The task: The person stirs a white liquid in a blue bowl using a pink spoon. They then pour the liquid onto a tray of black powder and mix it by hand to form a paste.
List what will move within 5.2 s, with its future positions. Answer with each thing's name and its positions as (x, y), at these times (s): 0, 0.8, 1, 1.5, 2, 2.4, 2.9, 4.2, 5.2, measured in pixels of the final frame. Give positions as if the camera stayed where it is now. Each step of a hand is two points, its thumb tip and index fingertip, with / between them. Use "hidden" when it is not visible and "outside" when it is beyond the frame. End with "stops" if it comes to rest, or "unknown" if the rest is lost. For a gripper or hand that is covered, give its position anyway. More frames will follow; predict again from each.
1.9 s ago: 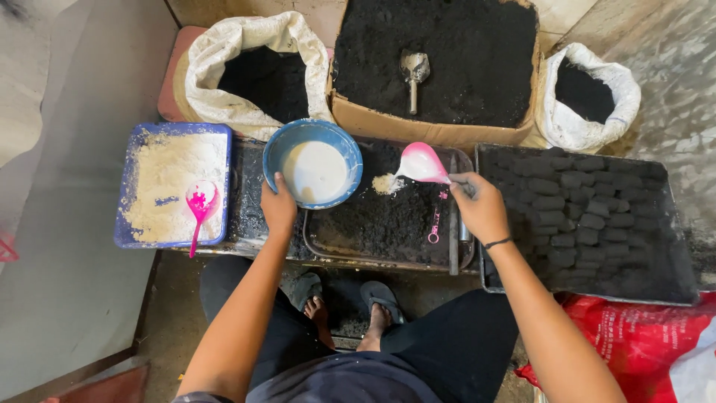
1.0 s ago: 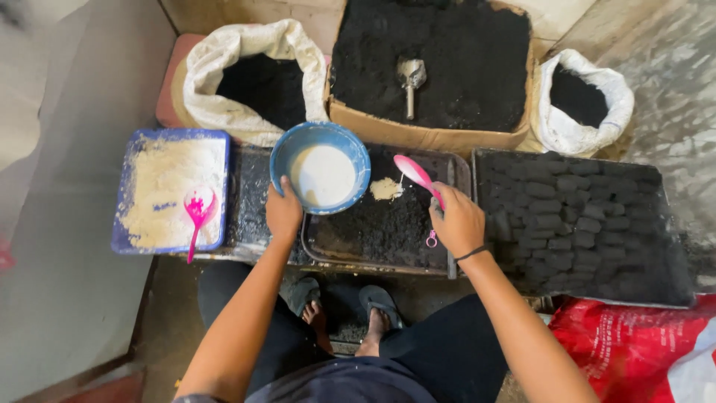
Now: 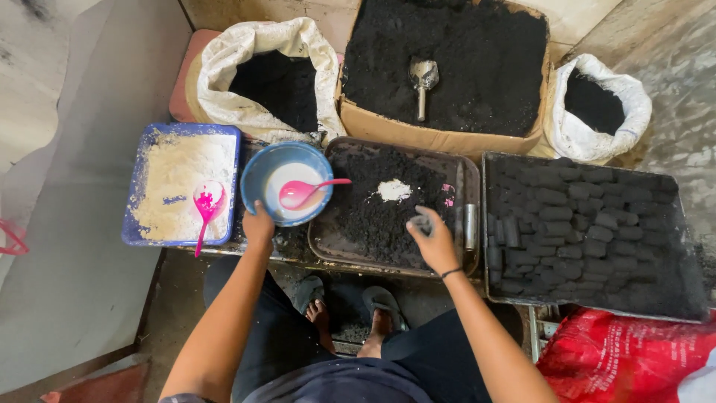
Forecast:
blue plastic bowl: (286, 184) (271, 173) stops
clumpy black powder mixture: (386, 210) (386, 210) (386, 210) (386, 210) (386, 210) (386, 210) (386, 210) (386, 210) (429, 175)
left hand: (259, 202)/(258, 210) (321, 227)/(304, 213) (334, 223)/(315, 199) (332, 222)/(318, 198) (335, 214)/(317, 187) (331, 232)/(315, 202) (328, 236)/(312, 206) (353, 194)/(351, 193) (400, 178)/(395, 175)
right hand: (408, 225)/(416, 209) (400, 277)/(405, 260) (398, 285)/(401, 270) (394, 288)/(396, 274) (390, 273)/(392, 259) (391, 270)/(393, 256) (391, 267)/(392, 254) (408, 242)/(408, 232) (426, 186)/(427, 183)

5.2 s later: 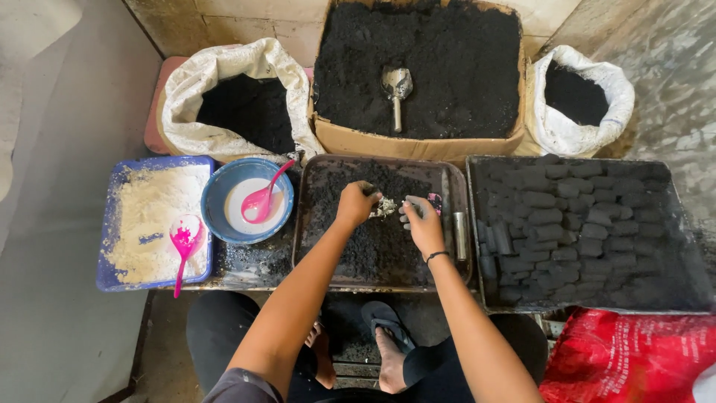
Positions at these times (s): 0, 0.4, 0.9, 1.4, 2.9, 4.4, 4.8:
left hand: (380, 195)/(375, 192) (377, 195)/(370, 190) (382, 195)/(374, 194) (372, 239)/(355, 185) (364, 240)/(363, 190) (367, 262)/(370, 201) (357, 238)/(364, 200)
right hand: (405, 202)/(407, 199) (408, 202)/(409, 198) (408, 199)/(411, 197) (368, 228)/(398, 188) (370, 242)/(368, 191) (376, 264)/(380, 208) (385, 238)/(371, 203)

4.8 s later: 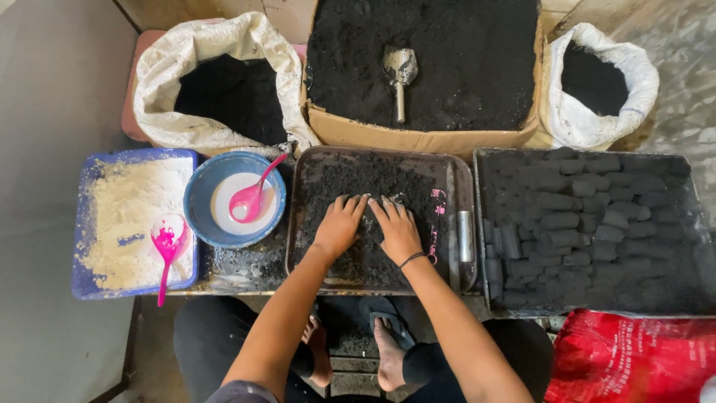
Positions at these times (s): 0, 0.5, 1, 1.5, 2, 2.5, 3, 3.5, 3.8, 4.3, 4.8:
left hand: (356, 238)/(363, 198) (350, 244)/(358, 198) (357, 241)/(332, 197) (348, 249)/(327, 204) (370, 235)/(338, 193) (357, 216)/(350, 200) (361, 234)/(337, 195) (377, 214)/(366, 192) (364, 208)/(359, 197) (357, 187)/(358, 187) (375, 217)/(369, 189)
right hand: (385, 239)/(371, 202) (382, 247)/(378, 212) (407, 205)/(411, 188) (404, 227)/(420, 200) (366, 233)/(393, 181) (375, 222)/(385, 198) (380, 230)/(387, 189) (370, 224)/(373, 193) (369, 224)/(378, 201) (372, 217)/(375, 195) (378, 221)/(388, 185)

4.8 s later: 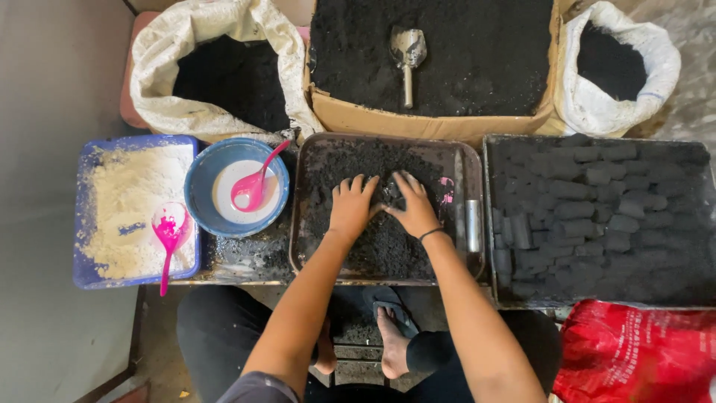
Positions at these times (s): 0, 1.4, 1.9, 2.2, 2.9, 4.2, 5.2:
left hand: (381, 206)/(375, 177) (380, 202)/(367, 196) (371, 199)/(363, 194) (370, 206)/(367, 180) (364, 242)/(360, 177) (355, 198)/(354, 186) (366, 199)/(356, 186)
right hand: (384, 210)/(395, 173) (396, 202)/(394, 193) (403, 203)/(391, 187) (396, 206)/(392, 180) (377, 243)/(371, 178) (392, 199)/(387, 184) (383, 210)/(385, 187)

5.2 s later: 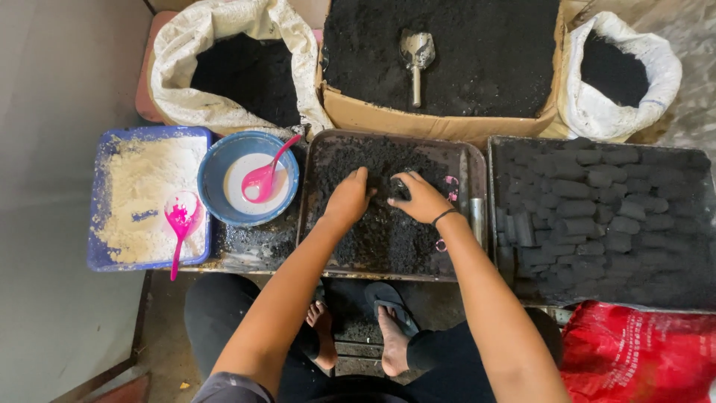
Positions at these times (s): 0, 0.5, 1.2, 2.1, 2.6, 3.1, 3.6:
left hand: (373, 191)/(364, 179) (378, 184)/(368, 173) (378, 175)/(374, 167) (368, 248)/(364, 182) (370, 229)/(380, 181) (365, 216)/(373, 192) (350, 193)/(371, 169)
right hand: (390, 202)/(393, 180) (388, 192)/(389, 175) (388, 196)/(387, 173) (396, 240)/(391, 178) (397, 224)/(381, 177) (392, 215)/(383, 188) (404, 198)/(390, 179)

